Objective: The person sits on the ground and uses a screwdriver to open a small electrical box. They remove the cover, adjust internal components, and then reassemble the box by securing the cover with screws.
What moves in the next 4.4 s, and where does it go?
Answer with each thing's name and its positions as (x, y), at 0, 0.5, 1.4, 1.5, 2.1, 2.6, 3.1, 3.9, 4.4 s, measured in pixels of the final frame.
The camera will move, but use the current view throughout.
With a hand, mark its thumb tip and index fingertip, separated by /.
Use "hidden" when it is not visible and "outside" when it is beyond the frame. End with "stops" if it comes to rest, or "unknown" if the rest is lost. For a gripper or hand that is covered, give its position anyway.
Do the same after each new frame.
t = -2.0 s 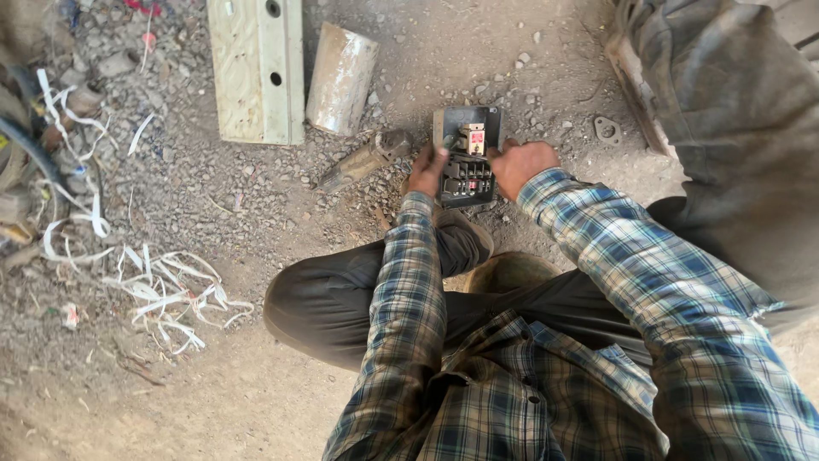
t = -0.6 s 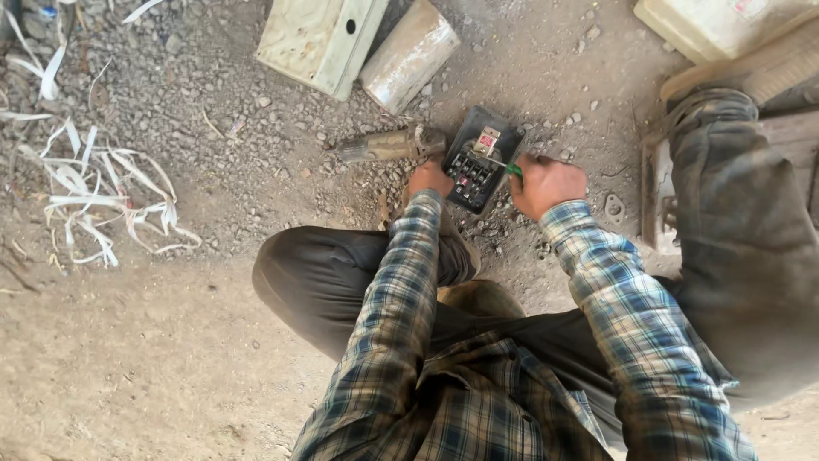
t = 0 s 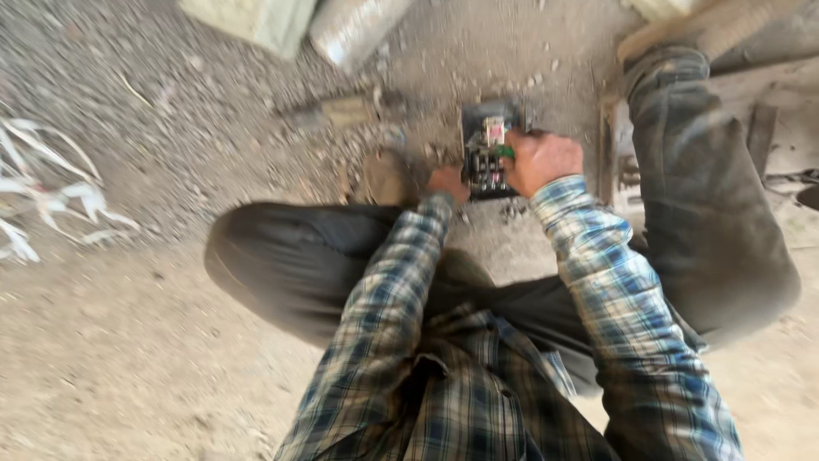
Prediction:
small dark electrical box with exposed switchgear: (491, 151) (506, 147) (516, 142) (516, 141) (510, 140) (510, 138) (509, 138) (508, 139) (517, 133)
green-handled screwdriver: (500, 151) (504, 153) (501, 138) (503, 137) (501, 136) (501, 135) (500, 136) (499, 137) (522, 132)
left hand: (468, 187)/(459, 174) (494, 150)/(510, 121) (520, 148)/(521, 132) (521, 149)/(521, 133) (519, 147)/(527, 129) (520, 145)/(530, 128) (518, 145)/(529, 129) (520, 146)/(530, 132) (521, 154)/(528, 139)
right hand: (505, 160)/(514, 151) (510, 156)/(521, 147) (505, 142)/(504, 122) (507, 142)/(507, 123) (507, 139)/(515, 119) (504, 140)/(516, 118) (504, 140)/(515, 119) (504, 141)/(514, 120) (508, 127)/(515, 112)

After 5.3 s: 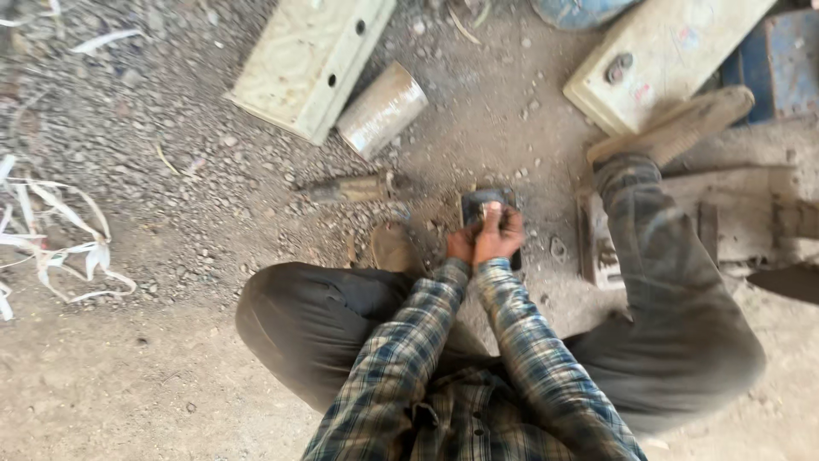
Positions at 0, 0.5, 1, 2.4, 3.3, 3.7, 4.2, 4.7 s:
left hand: (487, 229)/(485, 218) (483, 236)/(482, 223) (481, 221)/(479, 216) (479, 221)/(477, 214) (484, 220)/(486, 216) (474, 208)/(472, 202) (479, 205)/(478, 204) (471, 209)/(464, 204)
right hand: (494, 203)/(496, 204) (473, 203)/(484, 201) (454, 215)/(457, 216) (470, 197)/(474, 212) (474, 193)/(478, 202) (439, 213)/(453, 212) (472, 184)/(472, 187) (423, 225)/(431, 221)

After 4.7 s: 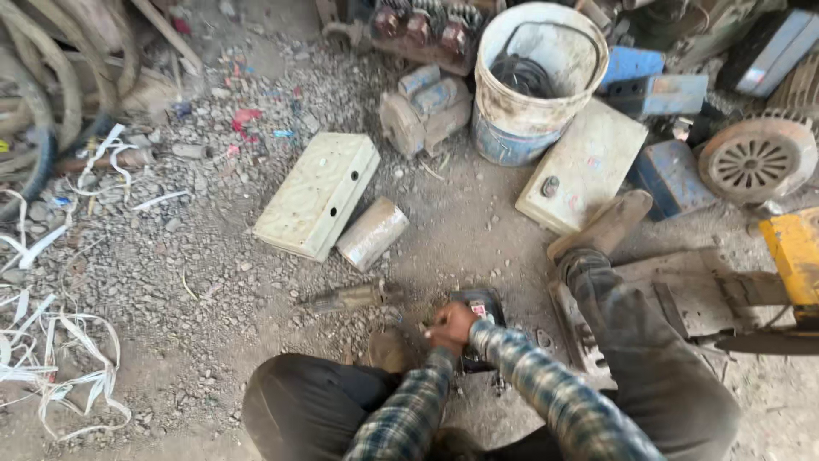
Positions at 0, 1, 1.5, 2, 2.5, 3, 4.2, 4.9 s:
small dark electrical box with exposed switchgear: (479, 329) (480, 324) (461, 321) (444, 317) (440, 335) (445, 331) (445, 338) (441, 338)
green-handled screwdriver: hidden (613, 274) (550, 294) (505, 312) (509, 351) (494, 343) (486, 339) (486, 337)
left hand: (469, 313)/(462, 310) (463, 322)/(444, 314) (458, 319)/(432, 306) (449, 329)/(436, 303) (440, 338)/(423, 310) (434, 331)/(427, 318) (427, 330)/(422, 324) (422, 332)/(417, 324)
right hand: (428, 331)/(435, 327) (624, 296)/(610, 284) (561, 320)/(550, 299) (522, 335)/(512, 314) (520, 362)/(515, 347) (502, 349)/(500, 340) (501, 337)/(499, 340) (502, 335)/(504, 339)

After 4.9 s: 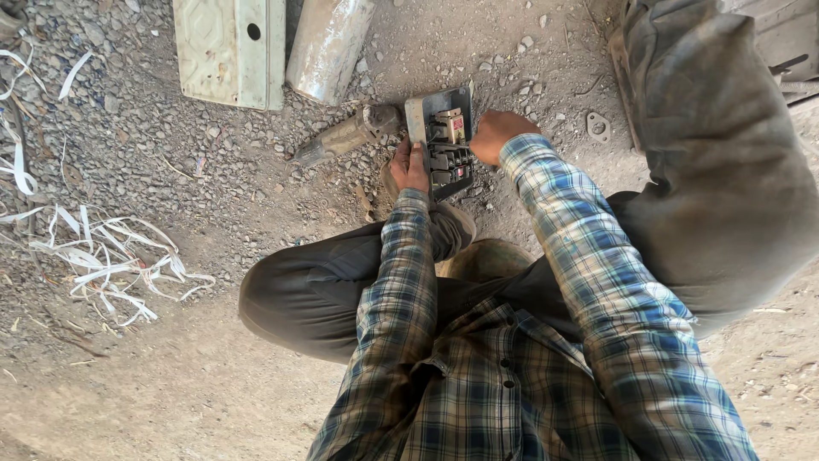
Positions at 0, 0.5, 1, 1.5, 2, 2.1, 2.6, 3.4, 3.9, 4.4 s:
green-handled screwdriver: (468, 147) (475, 147) (476, 147) (479, 145) (483, 138) (482, 135) (486, 152) (476, 143) (481, 160) (479, 140)
left hand: (416, 144)/(412, 134) (416, 144)/(412, 134) (418, 144)/(414, 131) (441, 134)/(422, 135) stops
right hand: (486, 142)/(495, 143) (506, 152)/(506, 153) (487, 142)/(496, 156) (479, 153)/(510, 157) (505, 143)/(509, 127) (505, 146)/(505, 120) (487, 153)/(501, 170) (498, 151)/(481, 131) (484, 159)/(485, 168) (508, 148)/(482, 131)

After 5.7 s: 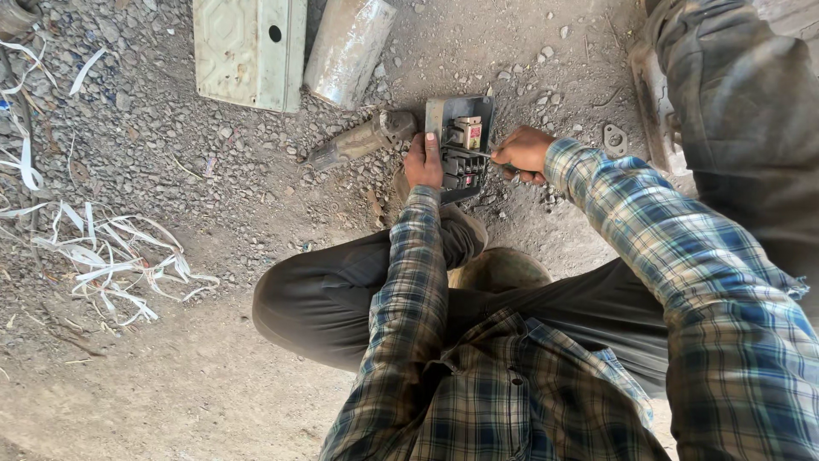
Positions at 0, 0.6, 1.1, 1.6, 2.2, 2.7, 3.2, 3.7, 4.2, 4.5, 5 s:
small dark electrical box with exposed switchgear: (458, 147) (458, 147) (461, 145) (449, 153) (443, 146) (439, 147) (450, 155) (455, 145) (451, 149) (449, 151) (444, 148)
green-handled screwdriver: (489, 158) (489, 157) (490, 155) (476, 158) (473, 157) (471, 156) (483, 167) (486, 156) (481, 156) (481, 162) (475, 154)
left hand: (430, 133)/(430, 134) (429, 133)/(428, 132) (449, 132)/(432, 136) (439, 130)/(418, 131) (438, 129)/(419, 134) (432, 129)/(414, 130) (443, 136)/(420, 134) (440, 130)/(421, 128) (435, 134)/(426, 132) (435, 136)/(425, 136) (425, 136)/(420, 134)
right hand: (496, 156)/(499, 170) (491, 155)/(509, 174) (492, 155)/(509, 169) (508, 184)/(509, 182) (475, 165)/(486, 164) (481, 166)/(489, 168) (478, 167)/(484, 174) (492, 171)/(486, 153) (504, 166)/(506, 148) (489, 168)/(514, 174) (494, 180)/(504, 144)

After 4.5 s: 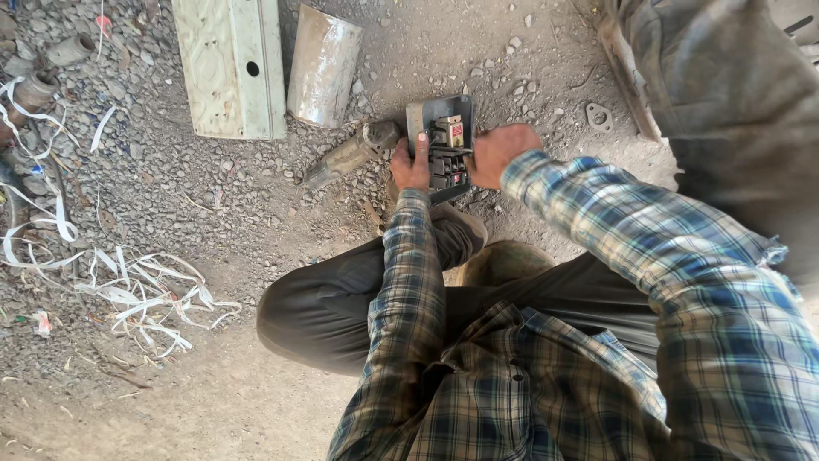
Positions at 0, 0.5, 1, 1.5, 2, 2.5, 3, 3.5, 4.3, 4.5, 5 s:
green-handled screwdriver: (467, 154) (459, 147) (458, 151) (458, 148) (455, 149) (462, 132) (454, 141) (468, 141) (463, 129) (463, 130) (455, 130)
left hand: (422, 134)/(415, 135) (414, 135)/(411, 134) (413, 138)/(409, 134) (412, 137)/(405, 137) (408, 139)/(409, 139) (408, 139)/(410, 138) (420, 137)/(417, 135) (412, 140)/(411, 137) (409, 139)/(408, 137) (410, 140)/(408, 136) (426, 154)/(419, 136)
right hand: (476, 159)/(503, 162) (482, 170)/(487, 133) (472, 166)/(491, 162) (485, 164)/(492, 158) (477, 161)/(483, 153) (466, 141)/(489, 136) (472, 154)/(478, 152) (476, 147)/(494, 138) (470, 137)/(490, 131) (470, 138)/(491, 136) (472, 140)/(480, 138)

